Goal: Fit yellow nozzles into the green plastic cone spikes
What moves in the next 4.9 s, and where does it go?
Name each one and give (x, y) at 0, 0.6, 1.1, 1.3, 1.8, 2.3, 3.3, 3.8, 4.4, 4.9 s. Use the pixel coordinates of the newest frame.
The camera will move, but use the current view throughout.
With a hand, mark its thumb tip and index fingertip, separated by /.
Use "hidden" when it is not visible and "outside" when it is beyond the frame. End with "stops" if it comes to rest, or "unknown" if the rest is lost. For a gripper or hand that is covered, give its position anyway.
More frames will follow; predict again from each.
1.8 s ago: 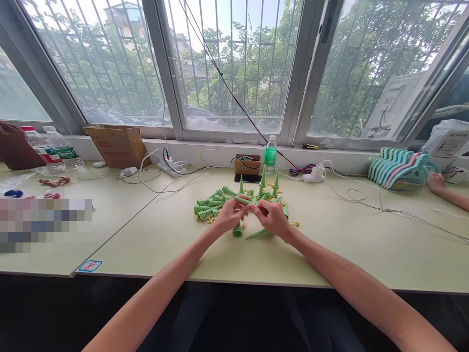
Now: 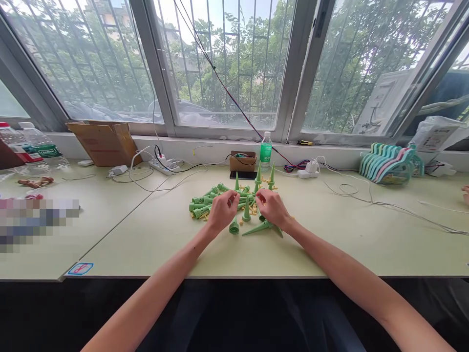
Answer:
left hand: (240, 195)/(239, 201) (240, 204)/(239, 202) (241, 212)/(244, 213) (241, 217)/(246, 213) (242, 221)/(242, 219) (241, 218)/(245, 216) (240, 202)/(243, 197) (240, 197)/(240, 192) stops
right hand: (258, 198)/(257, 201) (255, 204)/(254, 206) (255, 202)/(254, 206) (253, 202)/(253, 208) (252, 199)/(257, 209) (252, 199)/(256, 209) (251, 198)/(253, 209) (248, 206)/(250, 209) (248, 203)/(249, 209) (244, 210)/(245, 215)

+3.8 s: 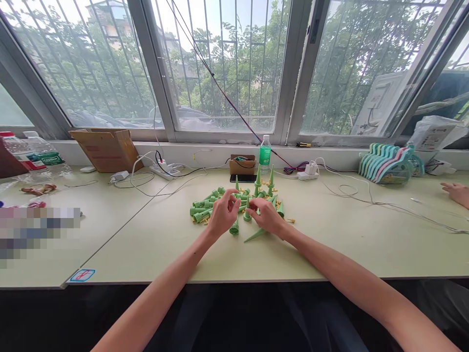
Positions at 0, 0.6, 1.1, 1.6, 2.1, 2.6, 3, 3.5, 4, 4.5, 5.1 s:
green plastic cone spike: (247, 213) (247, 212) hidden hidden hidden (247, 213) (242, 214) (240, 210) (240, 213) (239, 205) (239, 204)
green plastic cone spike: (256, 235) (258, 237) (252, 227) stops
left hand: (240, 201)/(240, 195) (241, 202)/(240, 195) (241, 201)/(240, 196) (244, 207)/(245, 199) (245, 206)/(248, 203) (245, 211)/(247, 211) (249, 215)/(253, 212) (246, 210)/(250, 205) (248, 213)/(249, 210) (244, 205)/(246, 202) (244, 204)/(245, 201)
right hand: (248, 209)/(250, 212) (249, 206)/(250, 213) (245, 213)/(246, 218) (243, 212)/(243, 212) (245, 212)/(245, 214) (254, 201)/(254, 201) stops

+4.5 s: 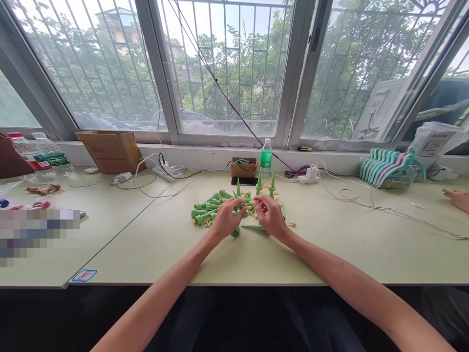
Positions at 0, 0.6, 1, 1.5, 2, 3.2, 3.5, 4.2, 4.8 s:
small yellow nozzle: (254, 200) (253, 201) (250, 205) (248, 208) stops
right hand: (255, 203)/(253, 202) (255, 204)/(251, 203) (252, 205)/(250, 206) (250, 207)/(248, 210) (251, 206)/(249, 206) (251, 207)/(251, 212) stops

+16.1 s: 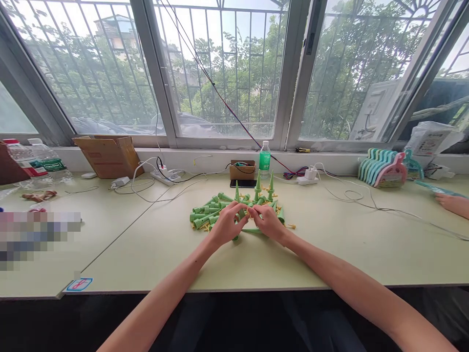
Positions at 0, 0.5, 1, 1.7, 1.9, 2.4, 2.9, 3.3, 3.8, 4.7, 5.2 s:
left hand: (249, 216)/(251, 211) (249, 216)/(250, 211) (248, 217)/(251, 213) (248, 215)/(250, 210) (249, 215)/(250, 211) (249, 215)/(252, 211) (249, 212)/(250, 209) (250, 216)/(251, 208) (251, 217)/(252, 209) (248, 216)/(248, 195) (250, 216)/(250, 198)

